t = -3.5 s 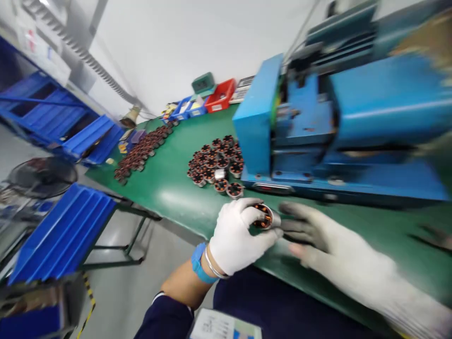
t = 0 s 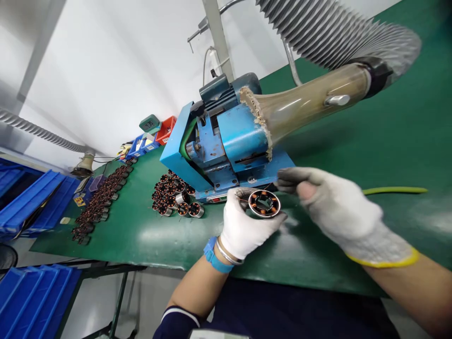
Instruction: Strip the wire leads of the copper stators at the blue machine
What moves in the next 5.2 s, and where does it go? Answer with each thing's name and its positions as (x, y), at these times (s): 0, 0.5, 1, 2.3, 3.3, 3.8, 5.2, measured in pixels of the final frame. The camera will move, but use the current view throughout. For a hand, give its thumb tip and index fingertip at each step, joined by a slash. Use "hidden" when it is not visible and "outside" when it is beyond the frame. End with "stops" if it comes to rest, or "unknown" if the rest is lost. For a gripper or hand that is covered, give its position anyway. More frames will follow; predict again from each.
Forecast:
copper-wound stator: (264, 203) (263, 195) (253, 173) (246, 171) (260, 217) (251, 219) (253, 185)
left hand: (286, 212)/(255, 192) (285, 198)/(259, 185) (274, 175)/(249, 169) (265, 173)/(241, 169) (285, 230)/(258, 201) (268, 230)/(254, 199) (277, 190)/(245, 177)
right hand: (281, 182)/(282, 177) (269, 173)/(272, 176) (247, 186)/(248, 171) (242, 182)/(242, 172) unknown

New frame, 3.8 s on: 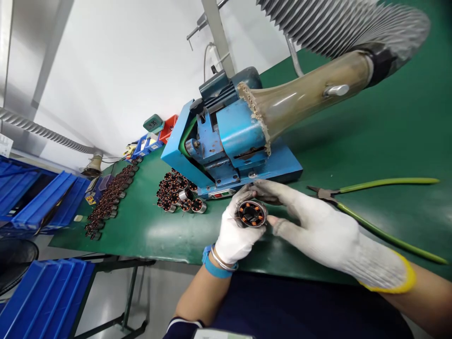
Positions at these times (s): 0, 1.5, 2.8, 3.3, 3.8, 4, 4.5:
copper-wound stator: (251, 214) (253, 180) (165, 239) (173, 212) hidden hidden hidden
copper-wound stator: hidden hidden hidden hidden (254, 248) (274, 217) (257, 167)
left hand: (268, 224)/(255, 193) (277, 184)/(246, 172) (176, 237)/(167, 230) (178, 211)/(176, 209) (242, 264)/(244, 257) (279, 246)/(251, 192) (268, 172)/(258, 163)

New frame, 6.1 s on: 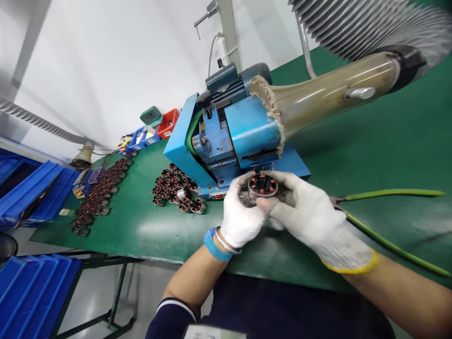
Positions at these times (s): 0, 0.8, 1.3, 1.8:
copper-wound stator: (263, 186) (261, 166) (264, 173) (264, 206)
left hand: (288, 201)/(255, 176) (287, 177)/(260, 161) (292, 187)/(263, 167) (293, 219)/(257, 193)
right hand: (253, 197)/(258, 176) (255, 175)/(254, 163) (257, 183)/(259, 166) (284, 175)/(288, 182)

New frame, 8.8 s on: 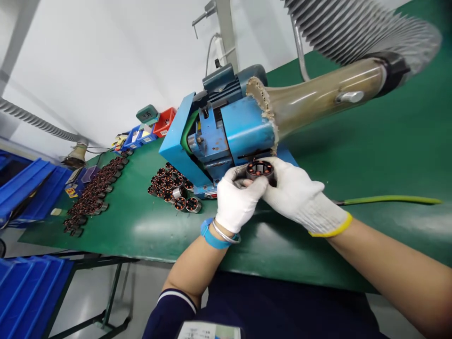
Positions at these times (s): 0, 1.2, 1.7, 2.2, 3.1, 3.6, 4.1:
copper-wound stator: (259, 171) (264, 202) (257, 204) (255, 198) (252, 167) (261, 198) (254, 183)
left hand: (268, 174)/(254, 168) (282, 217)/(267, 189) (288, 216)/(254, 192) (283, 201)/(250, 187) (276, 167)/(251, 164) (285, 199)/(256, 188) (271, 191)/(250, 174)
right hand: (249, 179)/(249, 167) (267, 208)/(258, 187) (283, 182)/(289, 194) unknown

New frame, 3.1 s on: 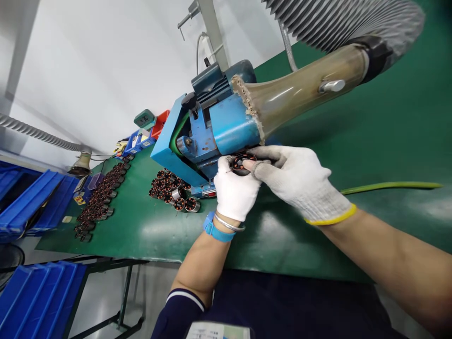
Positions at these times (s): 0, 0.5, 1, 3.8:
copper-wound stator: (244, 164) (254, 194) (247, 180) hidden
left hand: (267, 162)/(243, 162) (278, 194)/(249, 184) (264, 186)/(243, 171) (229, 237)/(225, 225)
right hand: (244, 164)/(241, 157) (258, 185)/(257, 182) unknown

